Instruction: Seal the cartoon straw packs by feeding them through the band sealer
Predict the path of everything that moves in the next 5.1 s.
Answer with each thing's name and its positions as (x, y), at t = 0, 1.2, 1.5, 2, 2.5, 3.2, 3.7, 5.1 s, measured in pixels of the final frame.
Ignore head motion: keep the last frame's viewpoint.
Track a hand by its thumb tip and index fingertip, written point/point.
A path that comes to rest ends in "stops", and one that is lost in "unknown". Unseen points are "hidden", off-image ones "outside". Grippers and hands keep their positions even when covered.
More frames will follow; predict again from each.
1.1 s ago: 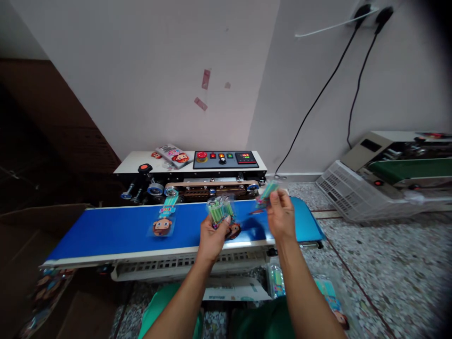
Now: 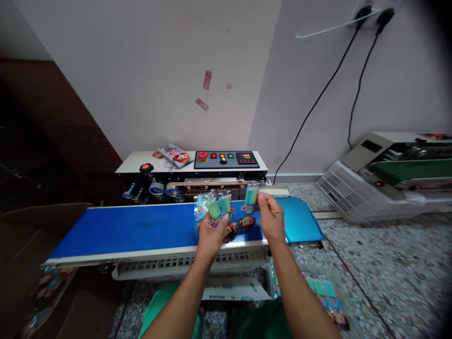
bunch of cartoon straw packs: (220, 213) (216, 212) (221, 213) (229, 217) (253, 204) (255, 208) (221, 226) hidden
cartoon straw pack: (249, 205) (193, 214) (178, 217) (178, 217) hidden hidden hidden hidden
cartoon straw pack: hidden (249, 205) (269, 207) (252, 206) (201, 214) (201, 214) hidden hidden
left hand: (229, 215)/(226, 207) (231, 214)/(227, 205) (229, 212)/(228, 209) (241, 220)/(240, 218) (242, 224)/(239, 211) (243, 224)/(241, 213) (283, 264)/(276, 248) (316, 321)/(311, 305)
right hand: (261, 197)/(253, 197) (260, 198)/(254, 198) (277, 195)/(272, 197) (258, 193)/(257, 193) (265, 195)/(257, 197) (266, 192)/(265, 189) (345, 278)/(336, 273) (286, 338)/outside

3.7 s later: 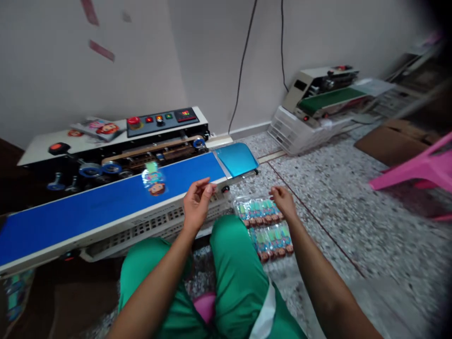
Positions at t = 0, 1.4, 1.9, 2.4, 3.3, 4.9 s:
bunch of cartoon straw packs: hidden (251, 241) (251, 241) (259, 245) (190, 160) (166, 165)
left hand: (211, 188)/(210, 181) (244, 216)/(242, 209) (244, 216)/(242, 210) (243, 217)/(242, 211) (200, 179)/(195, 162) (174, 172)/(175, 170)
right hand: (271, 188)/(269, 189) (249, 240)/(257, 239) (249, 243)/(251, 241) (258, 244)/(259, 243) (187, 172)/(197, 135) (177, 160)/(176, 157)

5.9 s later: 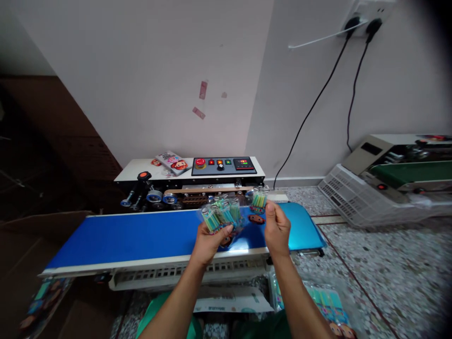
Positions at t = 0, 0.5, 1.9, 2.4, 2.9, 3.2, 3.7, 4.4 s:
cartoon straw pack: (257, 205) (275, 214) (151, 224) (151, 224) hidden hidden hidden hidden
cartoon straw pack: hidden hidden (242, 206) (255, 204) (271, 213) (267, 213) (227, 217) (148, 225)
cartoon straw pack: hidden hidden hidden hidden hidden hidden (238, 208) (269, 211)
left hand: (232, 227)/(229, 220) (229, 226)/(227, 220) (235, 225)/(233, 218) (234, 226)/(231, 217) (229, 223)/(224, 213) (227, 224)/(224, 214) (226, 222)/(223, 212) (227, 223)/(223, 216)
right hand: (270, 207)/(262, 201) (282, 204)/(277, 210) (251, 205)/(252, 206) (271, 201)/(266, 200) (276, 199)/(272, 203) (272, 200)/(270, 204) (251, 203)/(246, 200) (278, 201)/(275, 204)

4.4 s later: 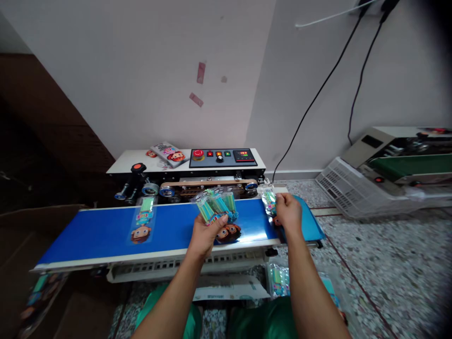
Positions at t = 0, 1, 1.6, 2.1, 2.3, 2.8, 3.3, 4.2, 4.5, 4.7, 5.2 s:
cartoon straw pack: (270, 204) (174, 217) (174, 217) hidden hidden hidden hidden hidden hidden hidden hidden
cartoon straw pack: hidden (272, 198) (247, 210) (190, 214) (190, 214) (190, 214) hidden hidden hidden hidden hidden
cartoon straw pack: hidden hidden hidden (256, 202) (273, 207) (248, 209) (191, 214) (191, 214) hidden hidden hidden
cartoon straw pack: hidden hidden hidden hidden hidden hidden (248, 201) (206, 209) (192, 211) stops
cartoon straw pack: hidden hidden hidden hidden hidden hidden hidden hidden (241, 204) (248, 202) (267, 206)
right hand: (279, 194)/(275, 197) (280, 191)/(273, 191) (251, 195)/(247, 193) (264, 196)/(260, 192) (275, 195)/(275, 194) (251, 194)/(251, 190) (262, 195)/(254, 195) (239, 205)/(234, 201) (253, 201)/(249, 197) (260, 200)/(256, 196) (276, 198)/(271, 196)

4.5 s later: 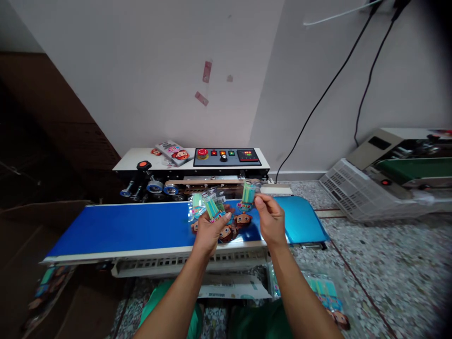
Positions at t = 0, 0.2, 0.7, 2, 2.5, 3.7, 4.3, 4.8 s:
bunch of cartoon straw packs: (218, 213) (218, 211) (219, 212) (221, 211) (220, 212) (270, 208) (243, 281) (243, 281)
cartoon straw pack: (246, 202) (252, 201) (271, 206) hidden (165, 215) hidden hidden hidden
cartoon straw pack: hidden hidden hidden (232, 212) (274, 209) (156, 216) (156, 216) hidden
left hand: (232, 214)/(228, 206) (232, 214)/(228, 207) (230, 213)/(224, 206) (233, 214)/(228, 205) (231, 208)/(227, 205) (238, 215)/(241, 211) (268, 248)/(266, 234) (334, 310)/(321, 285)
right hand: (257, 200)/(253, 196) (264, 199)/(261, 195) (280, 198)/(275, 195) (243, 206)/(238, 204) (281, 197)/(278, 201) (275, 196)/(274, 196) (347, 250)/(342, 240) outside

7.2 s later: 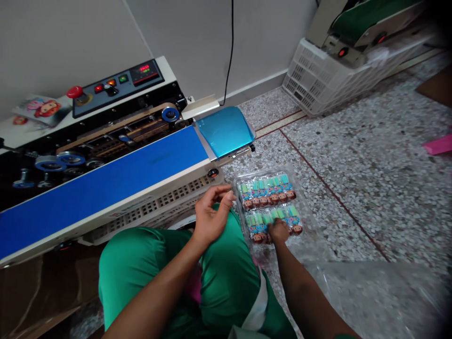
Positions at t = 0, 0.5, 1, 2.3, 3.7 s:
bunch of cartoon straw packs: hidden (257, 226) (257, 229) (74, 140) (120, 156)
left hand: (231, 196)/(231, 188) (231, 196)/(232, 189) (230, 196)/(231, 191) (106, 160)/(113, 155) (134, 161)/(138, 156)
right hand: (272, 224)/(275, 221) (253, 222)/(259, 224) (254, 229)/(258, 228) unknown

